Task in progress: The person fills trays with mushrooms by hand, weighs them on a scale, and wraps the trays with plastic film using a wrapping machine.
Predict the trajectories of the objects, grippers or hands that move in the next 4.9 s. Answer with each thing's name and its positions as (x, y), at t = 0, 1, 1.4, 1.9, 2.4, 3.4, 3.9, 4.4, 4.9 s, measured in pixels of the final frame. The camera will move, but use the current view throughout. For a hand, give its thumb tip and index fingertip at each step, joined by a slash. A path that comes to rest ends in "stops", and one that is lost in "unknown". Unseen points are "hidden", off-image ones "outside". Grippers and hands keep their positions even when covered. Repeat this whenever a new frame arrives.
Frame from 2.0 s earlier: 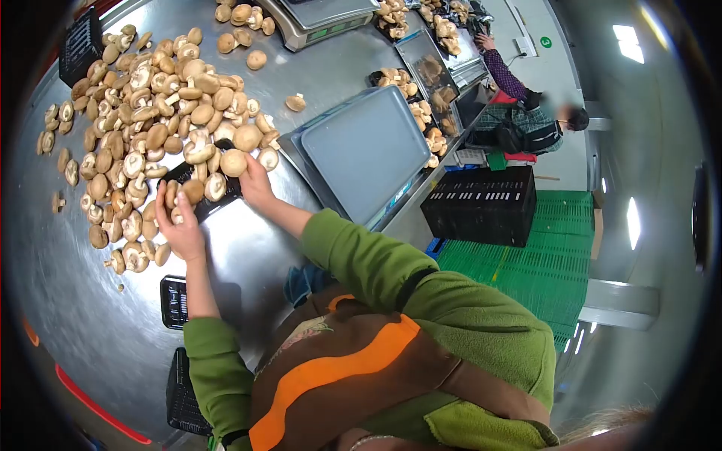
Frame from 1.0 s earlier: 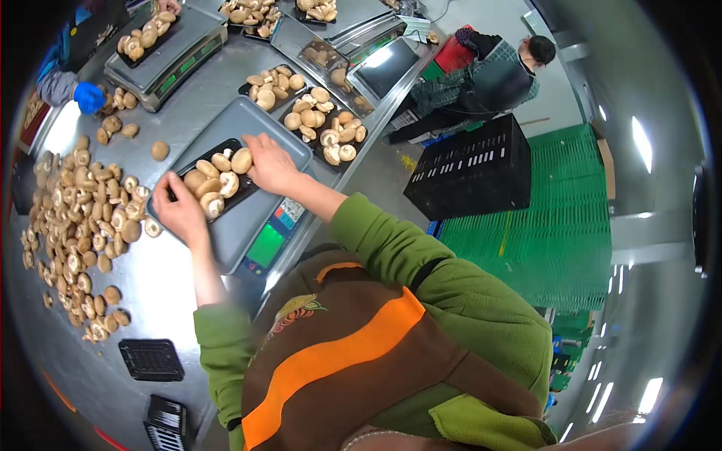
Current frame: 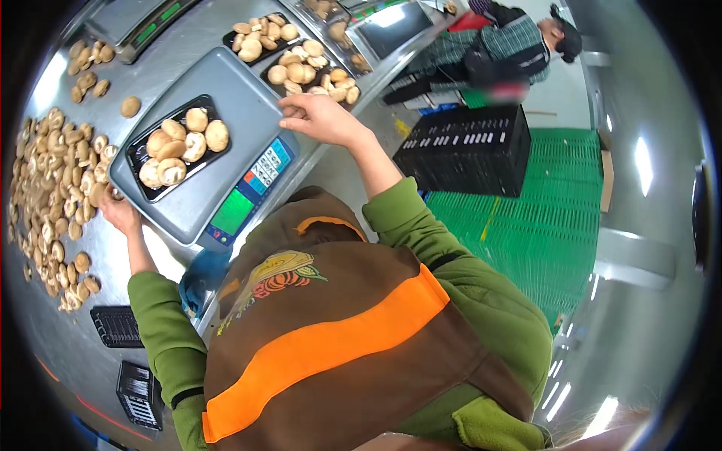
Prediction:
black plastic mushroom tray: (178, 148) (178, 148) (178, 148) (178, 148) (178, 148) (205, 12) (220, 12) stops
brown shiitake mushroom: (99, 194) (100, 179) (139, 150) (137, 148) (137, 148) (172, 12) hidden hidden hidden
brown shiitake mushroom: hidden hidden hidden hidden hidden hidden hidden (91, 140) (110, 376)
left hand: (123, 187)/(111, 185) (98, 188)/(90, 182) (131, 163)/(125, 151) (104, 177)/(103, 167) (103, 184)/(96, 173) (165, 17)/(159, 25) (197, 14)/(191, 24) (100, 141)/(93, 136) (103, 379)/(98, 370)
right hand: (285, 126)/(284, 105) (299, 146)/(298, 128) (290, 148)/(288, 129) (296, 150)/(296, 133) (276, 145)/(276, 131) outside outside (249, 32)/(248, 31) (108, 340)/(96, 331)

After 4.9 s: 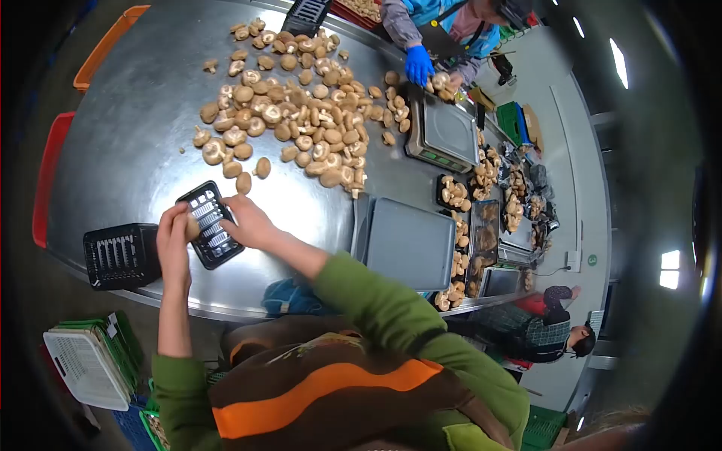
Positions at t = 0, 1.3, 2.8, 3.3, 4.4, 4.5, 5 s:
black plastic mushroom tray: (211, 224) (236, 163) (393, 241) stops
small pale mushroom: hidden hidden hidden hidden (323, 190) (310, 191) (269, 217)
left hand: (182, 214)/(187, 206) (230, 93)/(228, 107) (397, 259)/(408, 234) (339, 180)/(335, 164) (355, 209)/(348, 194) (340, 205)/(329, 192) (215, 181)/(206, 169)
right hand: (228, 222)/(226, 202) (271, 139)/(276, 141) (423, 251)/(422, 248) (442, 277)/(447, 272) (451, 281)/(449, 278) (447, 285)/(445, 281) (448, 291)/(446, 288)

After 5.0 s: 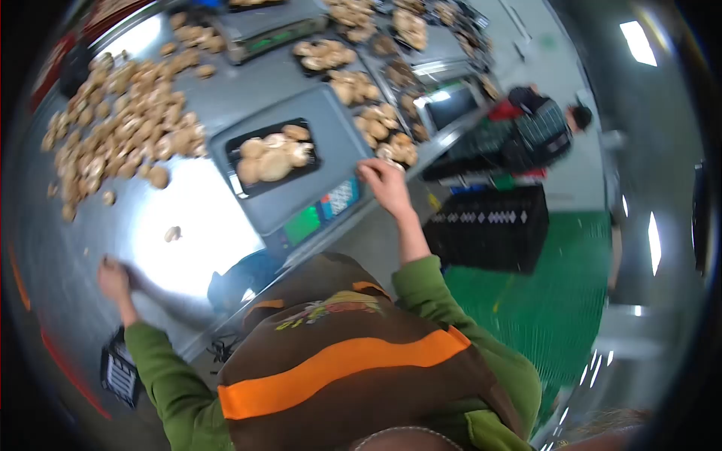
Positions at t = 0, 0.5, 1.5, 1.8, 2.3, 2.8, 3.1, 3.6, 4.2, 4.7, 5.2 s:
black plastic mushroom tray: (272, 157) (272, 157) (272, 157) (272, 157) (274, 157) (345, 115) (385, 131) (395, 129) (385, 129) stops
brown shiitake mushroom: (108, 263) (205, 151) (246, 151) (246, 151) (246, 151) (346, 95) (386, 115) hidden hidden hidden hidden
round tan mushroom: hidden hidden (179, 241) (179, 241) (179, 241) (179, 241) (179, 241) (179, 241) (179, 241) (171, 246) (158, 254)
blue cloth: (243, 282) (243, 282) (243, 282) (243, 282) (243, 282) hidden hidden hidden (220, 290) (186, 303) (186, 303)
left hand: (114, 258)/(105, 258) (215, 149)/(206, 141) (240, 164)/(231, 161) (205, 162)/(198, 157) (267, 176)/(228, 151) (366, 126)/(349, 91) (398, 130)/(380, 113) (408, 130)/(383, 109) (100, 256)/(91, 246) (100, 283)/(95, 271) (92, 371)/(103, 360)
right hand: (364, 170)/(362, 167) (362, 177)/(361, 172) (366, 193)/(363, 189) (372, 191)/(370, 186) (330, 149)/(336, 135) (392, 121)/(397, 108) (422, 120)/(422, 121) (430, 129)/(429, 128) (249, 286)/(241, 266) (173, 266)/(178, 255) (133, 369)/(132, 349)

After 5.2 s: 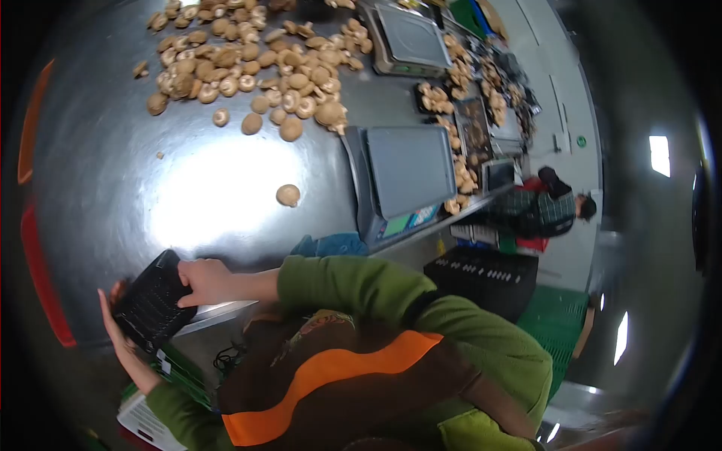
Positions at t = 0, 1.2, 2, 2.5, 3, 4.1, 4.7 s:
black plastic mushroom tray: hidden (308, 237) (321, 205) (273, 166) (223, 122) (397, 158) (399, 160)
stack of black plastic trays: (155, 301) (233, 268) stops
round tan mushroom: (288, 195) (287, 179) hidden hidden hidden hidden hidden
long-stemmed shiitake mushroom: hidden hidden hidden hidden hidden (426, 150) (442, 169)
left hand: (102, 289)/(123, 282) (283, 188)/(292, 173) (150, 127)/(159, 131) (148, 61)/(152, 71) (216, 69)/(212, 75) (399, 149)/(398, 130) (416, 142)/(402, 127)
right hand: (186, 304)/(192, 281) (350, 240)/(359, 246) (364, 190)/(368, 195) (309, 139)/(315, 140) (263, 97)/(266, 100) (436, 166)/(431, 167) (467, 175)/(466, 172)

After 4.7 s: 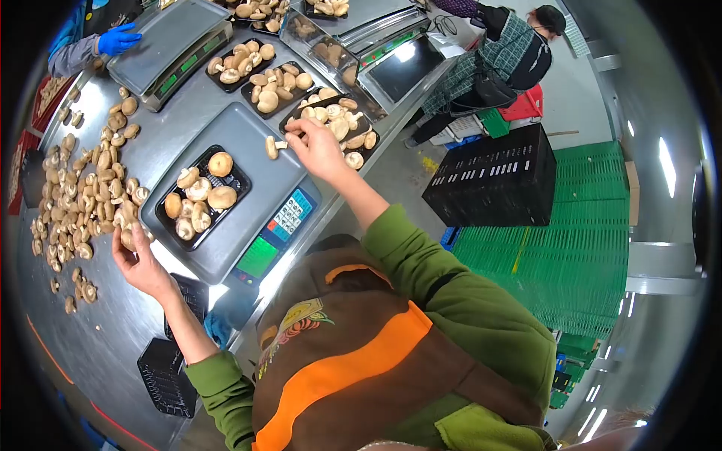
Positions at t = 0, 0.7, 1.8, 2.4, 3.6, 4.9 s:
black plastic mushroom tray: (203, 197) (203, 197) (203, 197) (203, 197) (248, 63) (246, 62)
long-stemmed shiitake mushroom: (274, 147) (262, 144) (186, 196) (205, 213) hidden hidden
left hand: (136, 226)/(122, 224) (148, 223)/(126, 223) (150, 228)/(144, 221) (168, 227)/(151, 221) (224, 50)/(213, 66) (93, 337)/(93, 333)
right hand: (289, 140)/(289, 134) (262, 153)/(265, 136) (180, 202)/(179, 194) (232, 156)/(247, 138) (272, 27)/(280, 33) (182, 289)/(189, 281)

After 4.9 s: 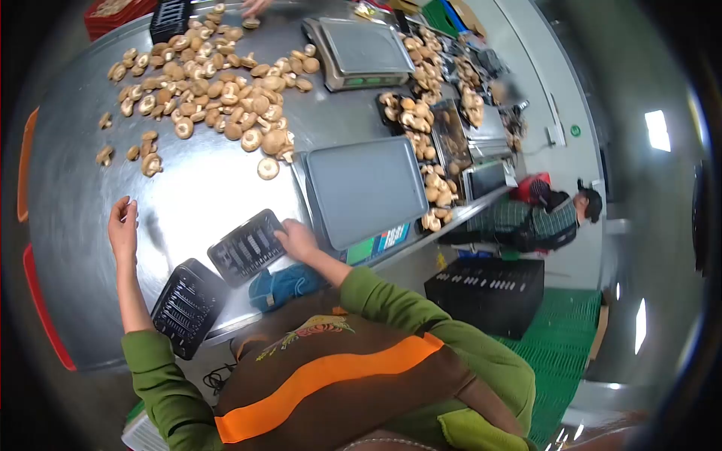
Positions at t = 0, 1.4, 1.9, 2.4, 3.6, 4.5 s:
black plastic mushroom tray: (248, 247) (241, 107) (272, 124) (369, 176) (381, 177) (393, 194)
black plastic tray: hidden hidden hidden hidden (344, 186) (265, 208)
left hand: (134, 202)/(129, 198) (235, 77)/(234, 75) (251, 104)/(249, 93) (353, 157)/(349, 147) (339, 184)/(326, 174) (261, 207)/(234, 200)
right hand: (276, 234)/(284, 233) (273, 109)/(275, 105) (306, 132)/(304, 136) (378, 181)/(383, 184) (407, 176)/(403, 176) (442, 204)/(438, 200)

